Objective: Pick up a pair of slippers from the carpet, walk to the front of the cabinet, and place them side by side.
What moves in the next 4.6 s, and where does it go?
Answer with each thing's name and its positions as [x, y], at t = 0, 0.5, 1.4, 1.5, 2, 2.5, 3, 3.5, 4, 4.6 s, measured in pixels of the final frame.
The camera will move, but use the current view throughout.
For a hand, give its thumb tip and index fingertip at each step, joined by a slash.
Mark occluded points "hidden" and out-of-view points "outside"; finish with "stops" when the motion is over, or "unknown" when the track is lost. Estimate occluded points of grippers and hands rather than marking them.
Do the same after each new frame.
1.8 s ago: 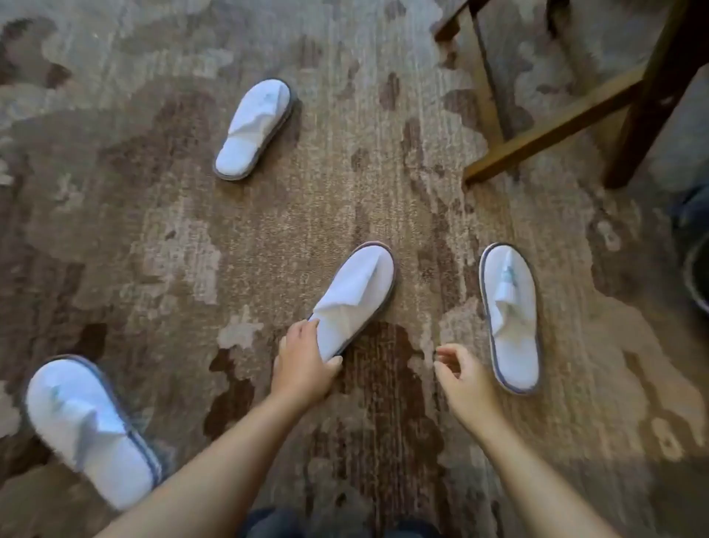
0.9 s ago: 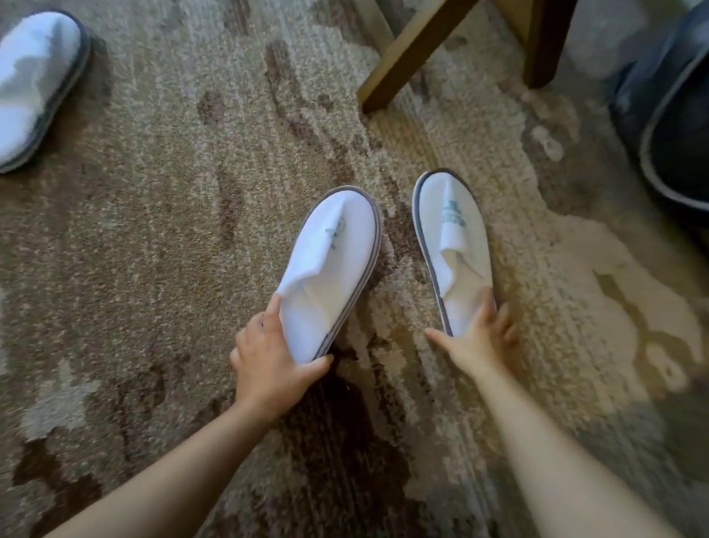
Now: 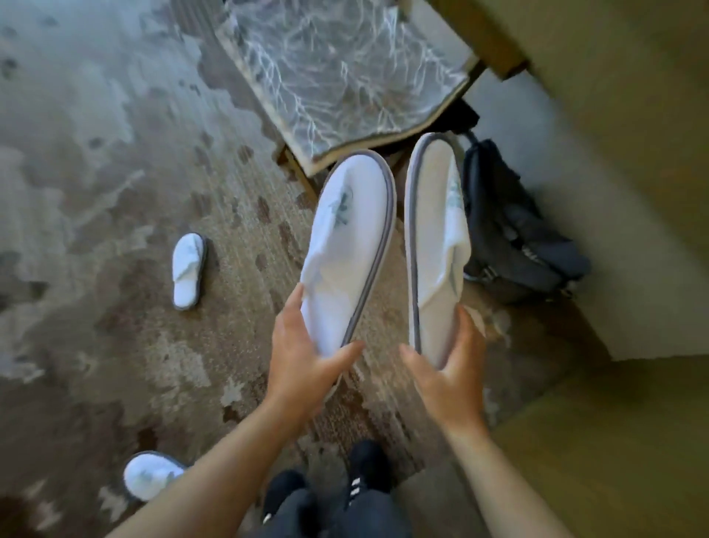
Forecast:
white slipper with grey trim: [346, 255] outside hidden hidden hidden hidden outside outside outside outside
white slipper with grey trim: [438, 253] hidden hidden hidden hidden hidden outside outside outside outside
left hand: [362, 341]/[303, 279] outside/[578, 328] unknown

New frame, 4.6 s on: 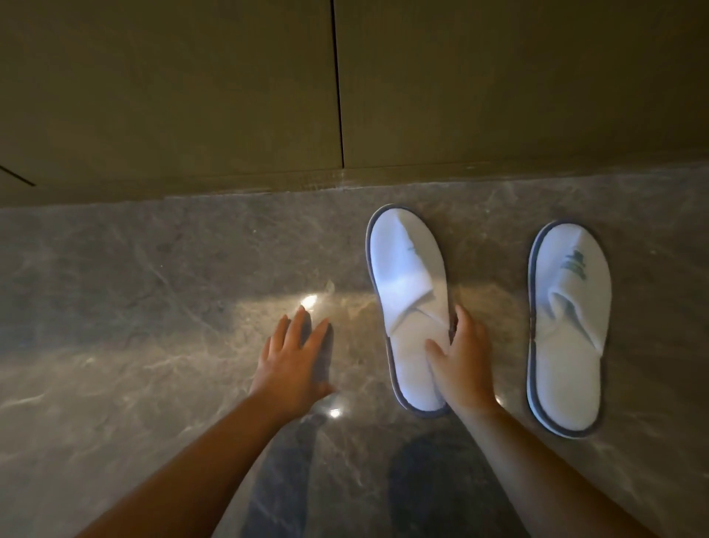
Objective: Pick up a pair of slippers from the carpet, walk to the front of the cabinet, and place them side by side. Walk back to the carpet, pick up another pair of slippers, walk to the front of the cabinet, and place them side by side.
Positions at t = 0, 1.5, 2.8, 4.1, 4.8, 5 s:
white slipper with grey trim: [411, 308] [429, 287] stops
white slipper with grey trim: [568, 327] [569, 320] [675, 284] hidden hidden hidden
left hand: [343, 382]/[324, 311] [451, 377]/[448, 310] [562, 369]/[550, 299] [601, 332]/[566, 282] unknown
right hand: [420, 333]/[450, 303] [508, 386]/[593, 358] [641, 354]/[702, 322] [684, 311]/[691, 286] unknown

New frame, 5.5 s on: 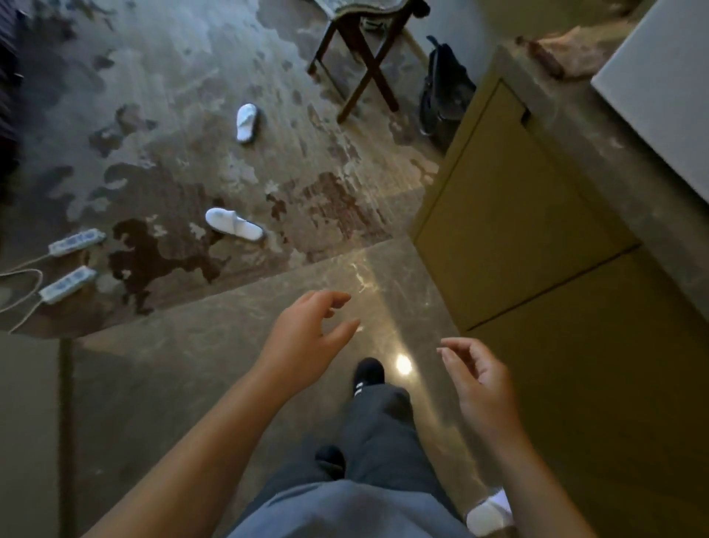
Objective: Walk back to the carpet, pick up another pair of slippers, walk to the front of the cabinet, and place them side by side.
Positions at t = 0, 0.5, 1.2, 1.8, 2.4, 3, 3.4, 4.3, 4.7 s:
white slipper with grey trim: [235, 224] [235, 224] [235, 224] [235, 224] [231, 202] [226, 149] [233, 151] [222, 132] [174, 79]
white slipper with grey trim: [246, 122] [246, 122] [246, 122] [246, 122] [246, 122] [246, 122] [252, 119] [239, 114] [179, 50]
left hand: [356, 315]/[351, 288] [236, 149]/[227, 144] [196, 75]/[191, 79] [244, 208]/[224, 219] [246, 203]/[219, 206] [240, 154]/[215, 154] [246, 154]/[223, 156] [239, 135]/[214, 141] [202, 81]/[168, 93]
right hand: [440, 349]/[432, 347] [300, 64]/[296, 61] [255, 42]/[252, 43] [261, 169]/[257, 164] [255, 170]/[251, 164] [247, 143]/[241, 136] [250, 145]/[251, 143] [249, 125]/[246, 115] [208, 54]/[194, 56]

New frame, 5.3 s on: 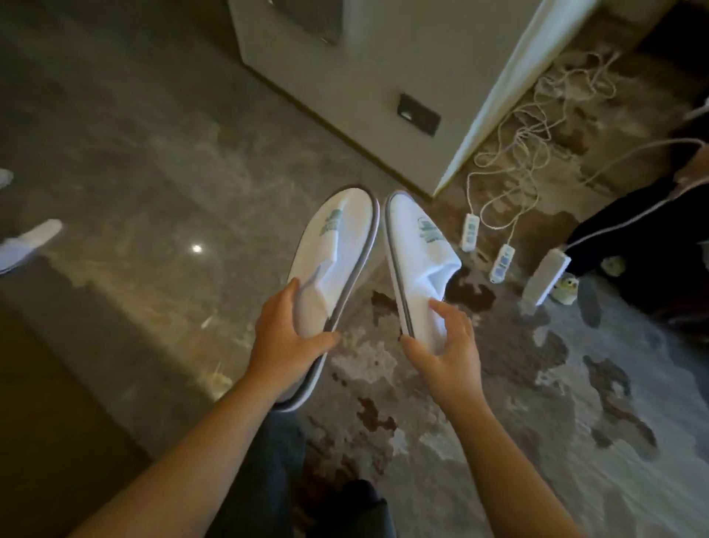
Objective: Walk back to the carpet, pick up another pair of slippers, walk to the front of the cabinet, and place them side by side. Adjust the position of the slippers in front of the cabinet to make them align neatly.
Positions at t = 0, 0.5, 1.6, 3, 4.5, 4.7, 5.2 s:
white slipper with grey trim: [325, 286] outside outside outside outside outside outside
white slipper with grey trim: [421, 272] [60, 38] outside outside outside stops
left hand: [338, 330]/[301, 274] [12, 151]/outside outside outside [3, 209]/outside [11, 218]/[7, 227] [15, 208]/[5, 220]
right hand: [400, 333]/[427, 296] [107, 128]/[124, 85] outside outside outside outside outside

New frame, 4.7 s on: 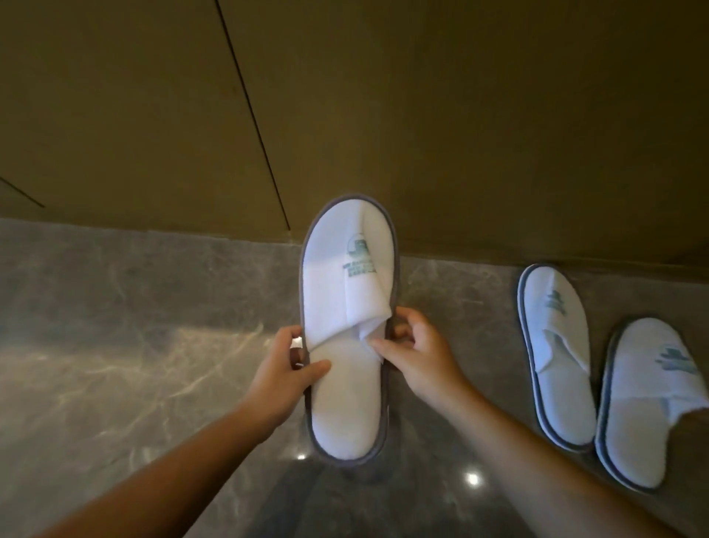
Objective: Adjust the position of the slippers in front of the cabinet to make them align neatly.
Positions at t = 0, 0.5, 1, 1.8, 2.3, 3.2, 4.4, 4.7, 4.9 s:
white slipper with grey trim: [337, 320] [337, 320] [344, 335] [346, 328] [347, 326] [353, 328] [348, 334] stops
white slipper with grey trim: [348, 328] [425, 353] [433, 364] [268, 349] [263, 339] [265, 322] [259, 324] stops
left hand: [330, 352]/[315, 329] [381, 379]/[379, 339] [344, 350]/[316, 313] [249, 347]/[246, 332] [280, 400]/[239, 344] [288, 379]/[249, 329] [331, 346]/[313, 300] [445, 364]/[431, 317] [485, 398]/[474, 343]
right hand: [364, 335]/[377, 307] [434, 358]/[457, 327] [437, 366]/[460, 346] [329, 357]/[372, 326] [306, 372]/[361, 327] [316, 368]/[369, 322] [390, 352]/[423, 329] [570, 393]/[611, 378] [599, 429]/[673, 427]

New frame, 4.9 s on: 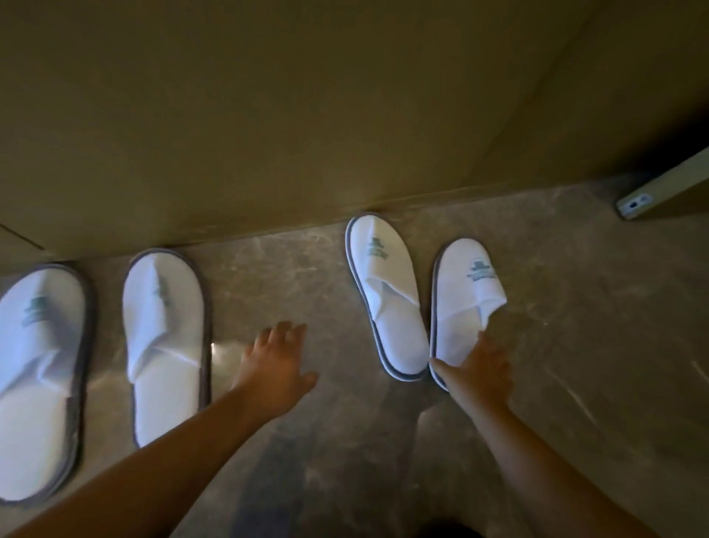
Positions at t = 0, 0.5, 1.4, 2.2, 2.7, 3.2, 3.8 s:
white slipper with grey trim: [388, 297] [388, 297] [388, 297] [388, 297] [389, 293] [376, 295] [367, 298]
white slipper with grey trim: [464, 311] [453, 280] [290, 312] [279, 312] stops
left hand: [320, 367]/[304, 315] [375, 362]/[355, 333] [304, 370]/[260, 328] [321, 381]/[276, 339] [320, 383]/[269, 339] stops
right hand: [426, 355]/[480, 330] [415, 358]/[463, 314] [336, 392]/[346, 340] [334, 395]/[333, 342] [360, 373]/[379, 317] [354, 368]/[388, 317] [354, 374]/[383, 321]

